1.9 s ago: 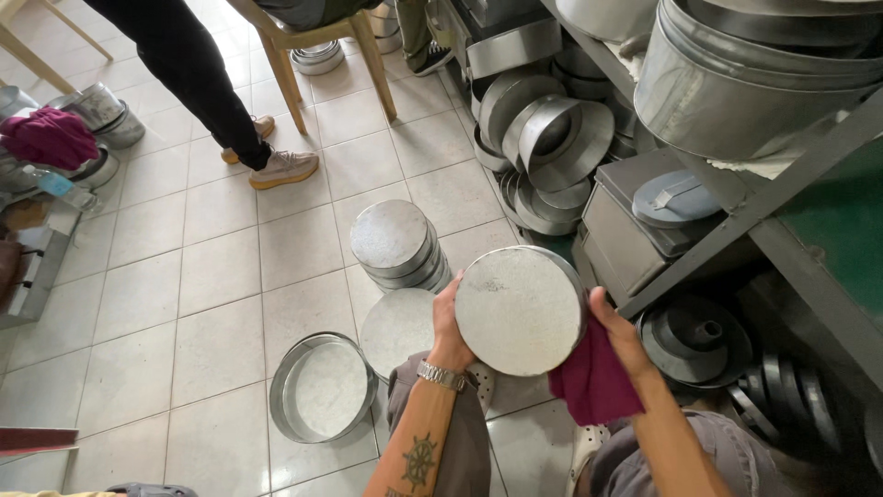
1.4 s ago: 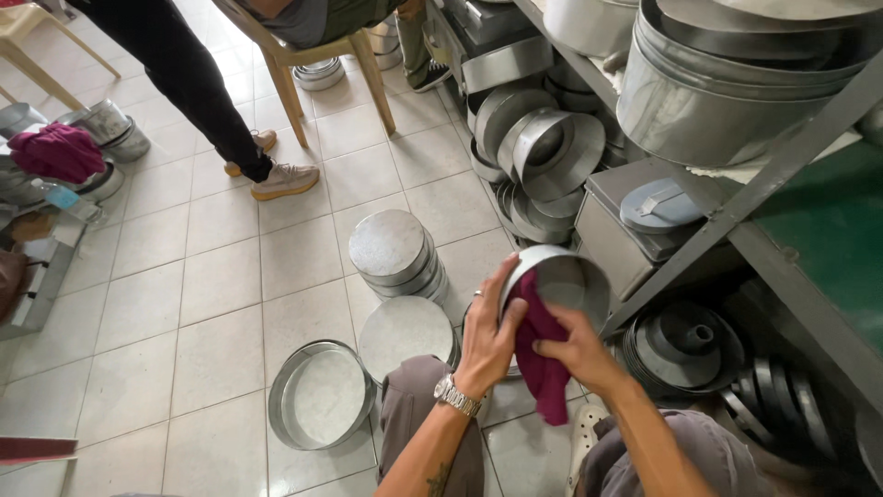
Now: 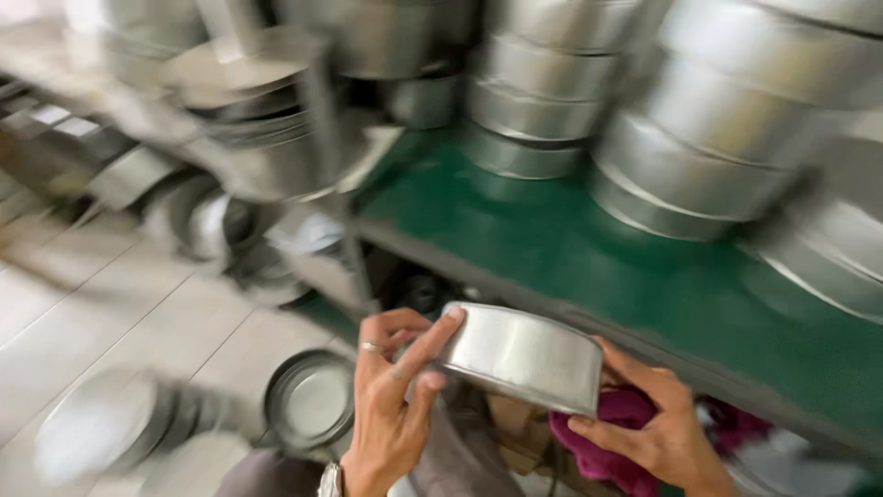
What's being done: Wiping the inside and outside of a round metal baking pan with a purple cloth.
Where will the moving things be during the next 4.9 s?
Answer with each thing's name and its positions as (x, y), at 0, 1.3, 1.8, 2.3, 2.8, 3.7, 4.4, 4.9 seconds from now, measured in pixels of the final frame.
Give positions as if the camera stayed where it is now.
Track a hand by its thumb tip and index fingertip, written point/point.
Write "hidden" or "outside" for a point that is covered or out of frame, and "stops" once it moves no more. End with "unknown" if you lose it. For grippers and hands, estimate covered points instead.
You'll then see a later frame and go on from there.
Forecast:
purple cloth: (607, 442) outside (631, 335) (261, 432) (329, 388) (315, 363) (313, 384) (286, 420)
round metal baking pan: (521, 356) outside hidden hidden hidden hidden hidden hidden
round metal baking pan: (315, 403) (315, 403) (315, 403) (315, 403) (315, 403) (309, 407) (269, 411) (245, 375)
left hand: (428, 382)/(449, 316) (812, 206)/(829, 158) (619, 319)/(597, 314) (231, 388)/(223, 375) (340, 424)/(341, 427) (337, 419)/(333, 416) (235, 379)/(233, 398) (233, 360)/(201, 345)
right hand: (576, 426)/(584, 344) outside (645, 294)/(622, 281) (281, 432)/(278, 417) (326, 376)/(318, 384) (313, 359)/(313, 353) (301, 378)/(277, 385) (256, 435)/(236, 399)

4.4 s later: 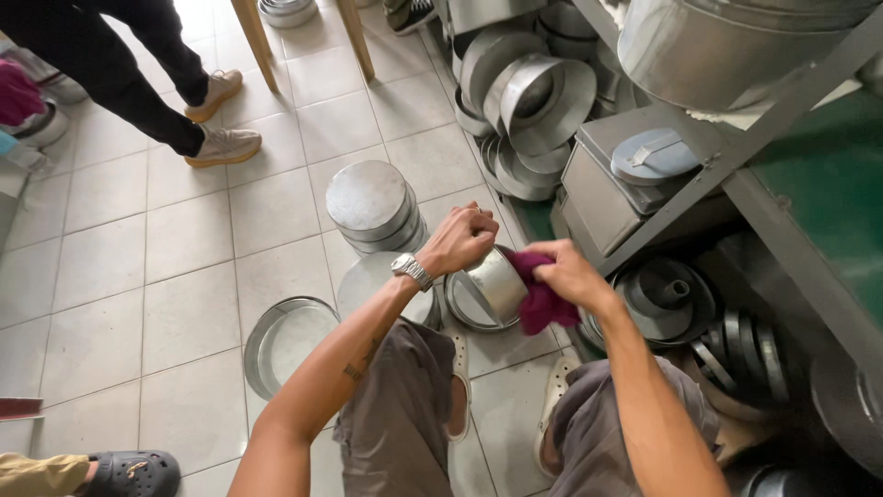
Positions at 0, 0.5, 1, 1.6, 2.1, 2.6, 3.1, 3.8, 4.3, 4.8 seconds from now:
purple cloth: (541, 293) (508, 304) (507, 305) (516, 291) (557, 256) (519, 241) (499, 335) (565, 298) (550, 243) (545, 245)
round metal baking pan: (493, 283) (504, 245) (515, 264) (521, 250) (517, 255) (531, 261) (514, 241) (526, 290) (511, 258) (520, 257)
left hand: (493, 241)/(481, 253) (521, 231)/(494, 197) (501, 245)/(497, 210) (516, 233)/(498, 204) (518, 222)/(500, 200) (521, 226)/(506, 206) (522, 240)/(502, 203) (532, 266)/(510, 272) (497, 237)/(500, 244) (490, 238)/(499, 260)
right hand: (536, 280)/(513, 269) (482, 295)/(486, 257) (540, 307)/(499, 297) (524, 304)/(517, 298) (580, 230)/(582, 220) (509, 276)/(492, 255) (491, 302)/(481, 302) (534, 294)/(529, 277) (552, 264)/(543, 235) (563, 215)/(542, 210)

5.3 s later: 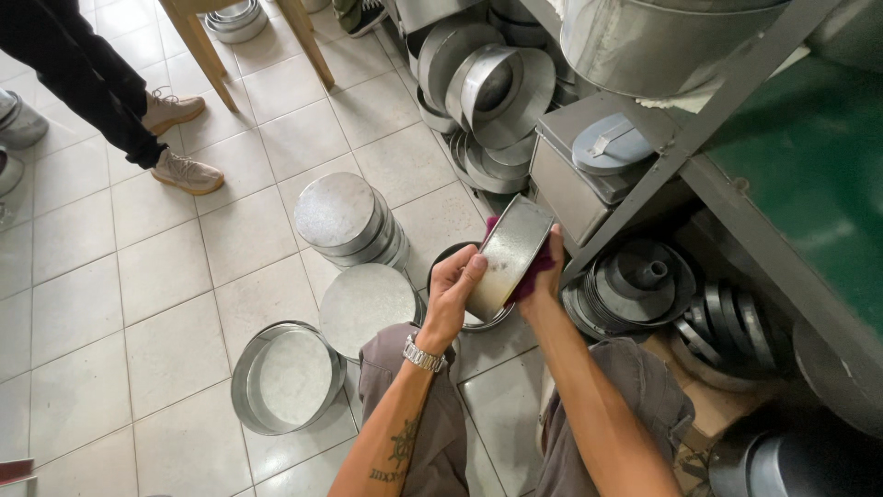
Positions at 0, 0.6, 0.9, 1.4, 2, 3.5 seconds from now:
purple cloth: (533, 273) (495, 247) (493, 289) (505, 254) (510, 272) (525, 250)
round metal baking pan: (508, 257) (481, 279) (472, 245) (467, 250) (474, 246) (493, 275)
left hand: (475, 253)/(482, 277) (460, 251)/(463, 281) (441, 246)/(457, 271) (429, 244)/(449, 266) (427, 247)/(449, 269) (481, 258)/(471, 278)
right hand: (547, 219)/(523, 222) (514, 250)/(490, 229) (509, 232)/(488, 248) (508, 246)/(505, 220) (510, 237)/(526, 220) (531, 250)/(520, 235)

